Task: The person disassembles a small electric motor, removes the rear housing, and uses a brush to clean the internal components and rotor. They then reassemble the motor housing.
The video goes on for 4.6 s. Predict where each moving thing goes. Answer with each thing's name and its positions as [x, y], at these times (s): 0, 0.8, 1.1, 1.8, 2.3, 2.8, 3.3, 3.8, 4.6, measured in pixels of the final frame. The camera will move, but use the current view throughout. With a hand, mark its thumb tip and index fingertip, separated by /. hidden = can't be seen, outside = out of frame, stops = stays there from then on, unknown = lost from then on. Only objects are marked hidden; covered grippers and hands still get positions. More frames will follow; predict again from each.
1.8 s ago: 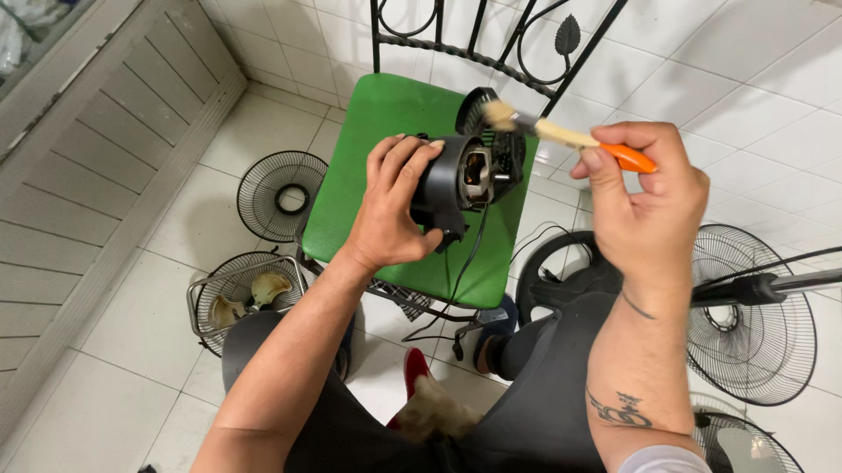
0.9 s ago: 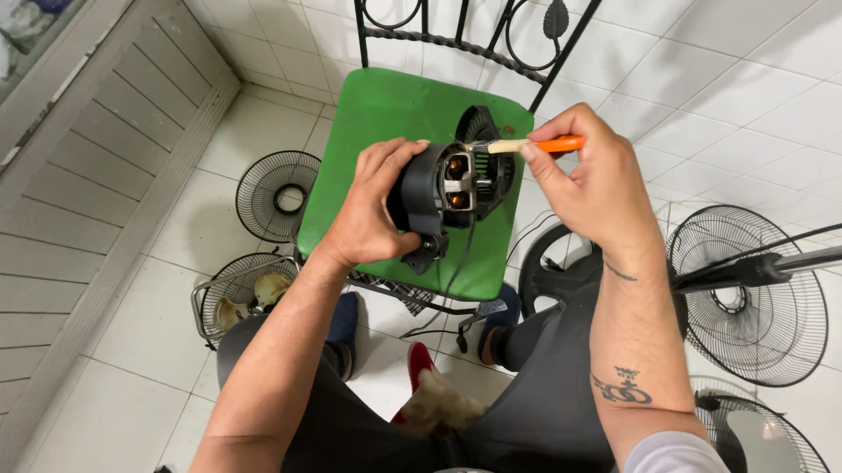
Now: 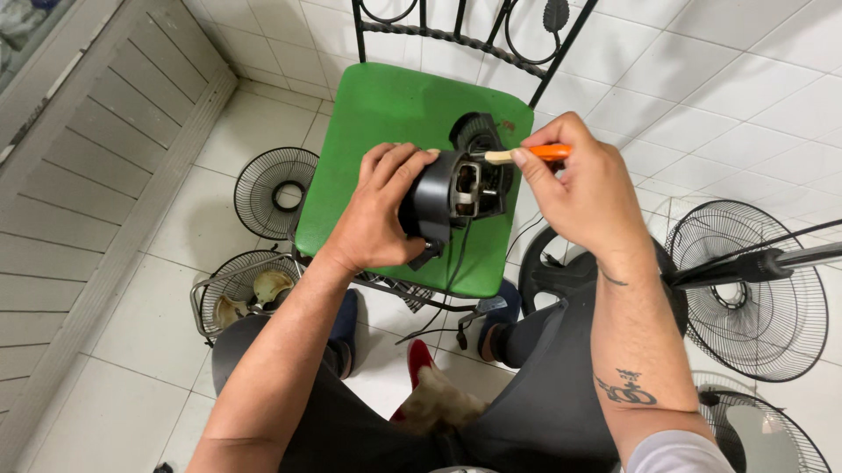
black fan motor with housing: [441, 192] [434, 197] [414, 174] [408, 164] [400, 174] [410, 157] [411, 149] [413, 147] [405, 140]
black vented motor cover: [483, 155] [476, 158] [493, 145] [496, 131] [477, 157] [473, 166] [470, 164] [468, 167] [457, 180]
orange-handled paintbrush: [516, 155] [518, 151] [545, 174] [545, 174] [529, 178] [518, 192] [504, 189] [506, 190] [505, 209]
left hand: [419, 238]/[433, 155] [404, 232]/[443, 170] [395, 215]/[419, 155] [387, 204]/[413, 156] [379, 218]/[392, 135] [375, 183]/[425, 117] [378, 174]/[420, 122] [397, 189]/[375, 103] [385, 170]/[374, 100]
right hand: [518, 153]/[537, 148] [483, 159]/[504, 127] [514, 157]/[524, 124] [520, 147]/[533, 116] [498, 156]/[506, 138] [480, 170]/[493, 164] [471, 186]/[492, 164] [473, 185]/[498, 162] [470, 192]/[483, 168]

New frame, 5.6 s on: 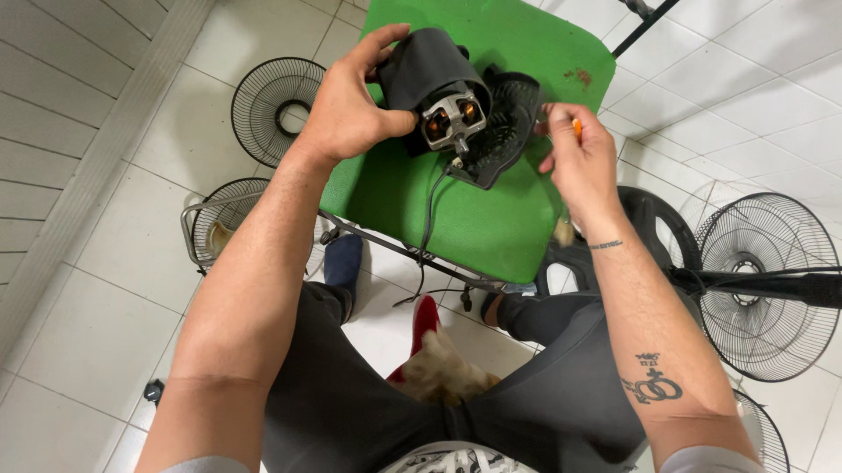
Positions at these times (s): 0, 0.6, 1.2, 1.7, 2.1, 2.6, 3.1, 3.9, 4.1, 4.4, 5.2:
black fan motor with housing: [434, 88] [430, 81] [438, 84] [438, 70] [437, 65] [439, 61] [444, 65] [456, 83] [454, 78] [447, 63] [440, 90]
black vented motor cover: [503, 129] [501, 116] [497, 111] [504, 129] [500, 155] [497, 155] [492, 164] [508, 172] [511, 157] [499, 143] [492, 131]
orange-handled paintbrush: [572, 164] [552, 109] [541, 176] [548, 172] [547, 191] [547, 188] [548, 195] [692, 123] [674, 99] [567, 135] [528, 143]
left hand: [407, 124]/[403, 29] [398, 104]/[394, 27] [405, 101]/[399, 35] [407, 92]/[389, 25] [406, 89]/[385, 20] [402, 80]/[385, 21] [398, 81]/[395, 23] [424, 117]/[427, 25] [426, 115]/[417, 21] [431, 112]/[404, 13] [449, 173]/[382, 55]
right hand: [554, 115]/[543, 115] [533, 119]/[546, 94] [526, 94]/[515, 82] [512, 161]/[538, 95] [493, 195]/[578, 108] [482, 196]/[571, 119] [477, 212]/[568, 132] [840, 115]/[791, 100] [809, 119]/[777, 97] [588, 106]/[602, 104] [541, 134]/[553, 114]

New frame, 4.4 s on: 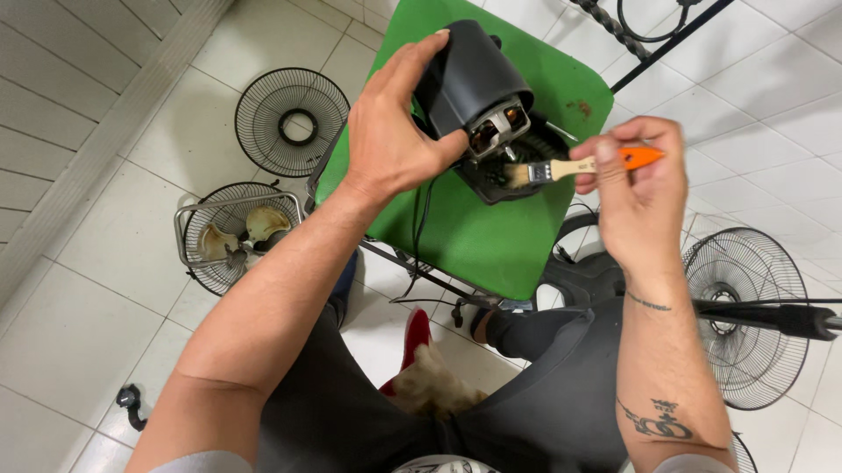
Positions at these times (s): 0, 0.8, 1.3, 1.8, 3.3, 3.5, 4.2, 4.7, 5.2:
black fan motor with housing: [475, 87] [461, 111] [455, 112] [449, 111] [464, 100] [464, 104] [461, 106] [475, 115] [477, 78]
black vented motor cover: [520, 168] [511, 155] [511, 155] [511, 155] [511, 155] [511, 155] [511, 155] [529, 149] [578, 102]
orange-handled paintbrush: [581, 166] [543, 170] [552, 144] [564, 131] [520, 160] [544, 147] [585, 123] [583, 196] [578, 133]
left hand: [454, 132]/[438, 36] [462, 192]/[409, 73] [485, 213]/[429, 110] [489, 220]/[424, 109] [434, 142]/[418, 59] [427, 156]/[419, 55] [434, 149]/[417, 72] [463, 187]/[437, 50] [472, 109]/[422, 46]
right hand: [605, 140]/[618, 139] [556, 162]/[570, 144] [548, 143]/[559, 136] [573, 116]/[593, 110] [539, 165]/[556, 161] [569, 147]/[589, 149] [639, 133]/[658, 124] [552, 144]/[568, 125] [525, 140]/[591, 73]

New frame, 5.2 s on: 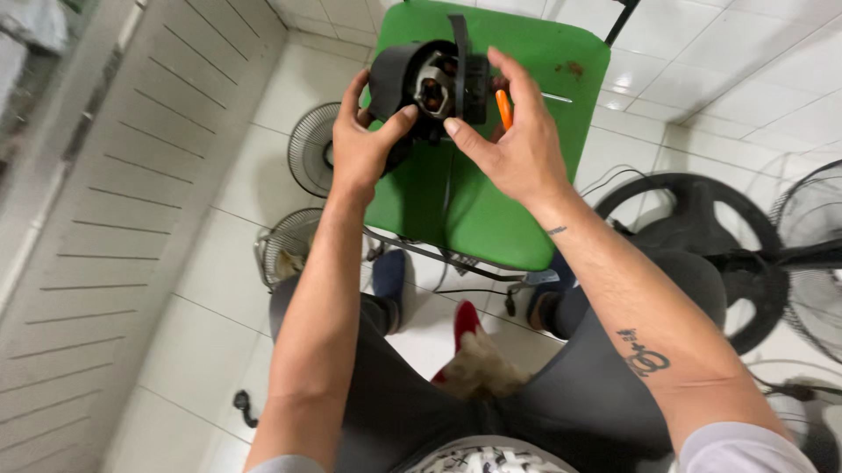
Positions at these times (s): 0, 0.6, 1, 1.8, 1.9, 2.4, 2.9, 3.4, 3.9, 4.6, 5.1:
black fan motor with housing: [414, 85] [421, 78] [396, 73] [349, 81] [344, 86] [344, 89] [339, 72] [357, 108] [349, 83] [390, 98] [394, 98]
black vented motor cover: [470, 85] [488, 17] outside [425, 28] [412, 40] [428, 50] [426, 4] [351, 25] [344, 14] [439, 52] [432, 51]
orange-handled paintbrush: [504, 112] [546, 74] [541, 65] [487, 170] [493, 172] [496, 169] [500, 164] [483, 169] [536, 180] [487, 168] [568, 119]
left hand: [409, 114]/[367, 71] [363, 100]/[413, 63] [346, 137]/[394, 64] [296, 131]/[389, 64] [293, 125]/[386, 63] [295, 131]/[366, 73] [286, 128]/[353, 49] [272, 95]/[352, 44] [274, 79]/[362, 38] [324, 78]/[382, 66] [326, 74]/[390, 73]
right hand: [454, 129]/[502, 55] [491, 106]/outside [475, 87]/outside [449, 147]/[460, 126] [460, 146]/[468, 125] [467, 153]/[463, 135] [448, 159]/[459, 124] [427, 165]/[450, 118] [506, 143]/[492, 126] [498, 176]/[509, 160] [534, 93]/[542, 62]

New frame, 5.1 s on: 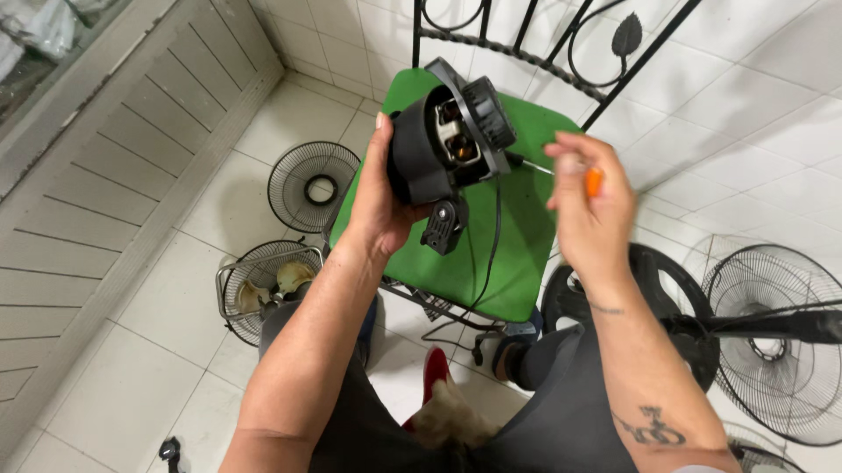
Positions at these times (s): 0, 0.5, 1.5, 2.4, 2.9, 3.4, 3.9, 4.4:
black fan motor with housing: [430, 147] [444, 159] [455, 173] [463, 178] [461, 182] [468, 156] stops
black vented motor cover: [479, 114] [495, 129] [520, 159] [566, 153] [565, 157] [574, 149] [563, 142] [558, 141]
orange-handled paintbrush: [589, 181] [537, 212] [552, 182] [526, 244] [523, 248] [515, 226] [519, 229] [562, 199]
left hand: [378, 121]/[425, 125] [393, 129]/[449, 146] [413, 130]/[460, 148] [394, 131]/[462, 137] [393, 135]/[460, 139] [404, 123]/[457, 114] [416, 125]/[460, 113] [401, 112]/[467, 120]
right hand: [564, 158]/[568, 134] [525, 156]/[516, 127] [509, 191]/[525, 147] [572, 224]/[554, 149] [570, 235]/[552, 157] [577, 227]/[554, 142] [569, 211]/[547, 136] [546, 193]/[553, 126]

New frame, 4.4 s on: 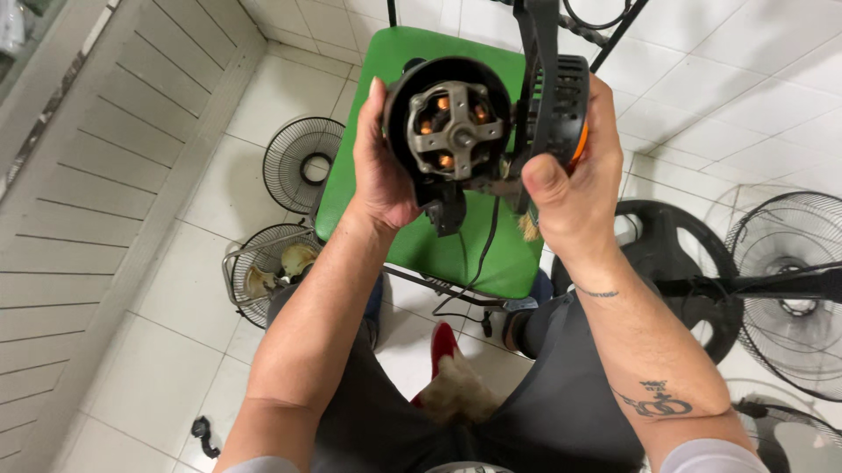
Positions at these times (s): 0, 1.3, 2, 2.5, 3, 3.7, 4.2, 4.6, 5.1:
black fan motor with housing: [447, 125] [401, 114] [406, 110] [412, 110] [436, 126] [421, 122] [408, 126] [411, 131] [431, 141]
black vented motor cover: [553, 105] [473, 69] [496, 58] [499, 63] [536, 97] [578, 81] [579, 94] [547, 118] [558, 119]
orange-handled paintbrush: [559, 177] [479, 234] [465, 220] [583, 159] [560, 159] [581, 125] [575, 155] [570, 185] [586, 164]
left hand: [369, 83]/[450, 83] [315, 102]/[391, 77] [320, 110]/[387, 79] [328, 104]/[386, 75] [376, 106]/[400, 76] [380, 124]/[352, 63] [353, 134]/[351, 67] [344, 136]/[362, 74] [374, 133]/[388, 86]
right hand: [535, 176]/[550, 84] [426, 231]/[448, 184] [420, 197]/[437, 188] [556, 149]/[606, 49] [513, 171]/[551, 53] [544, 170]/[550, 88] [540, 183]/[571, 81] [499, 206]/[589, 86] [506, 194]/[586, 82]

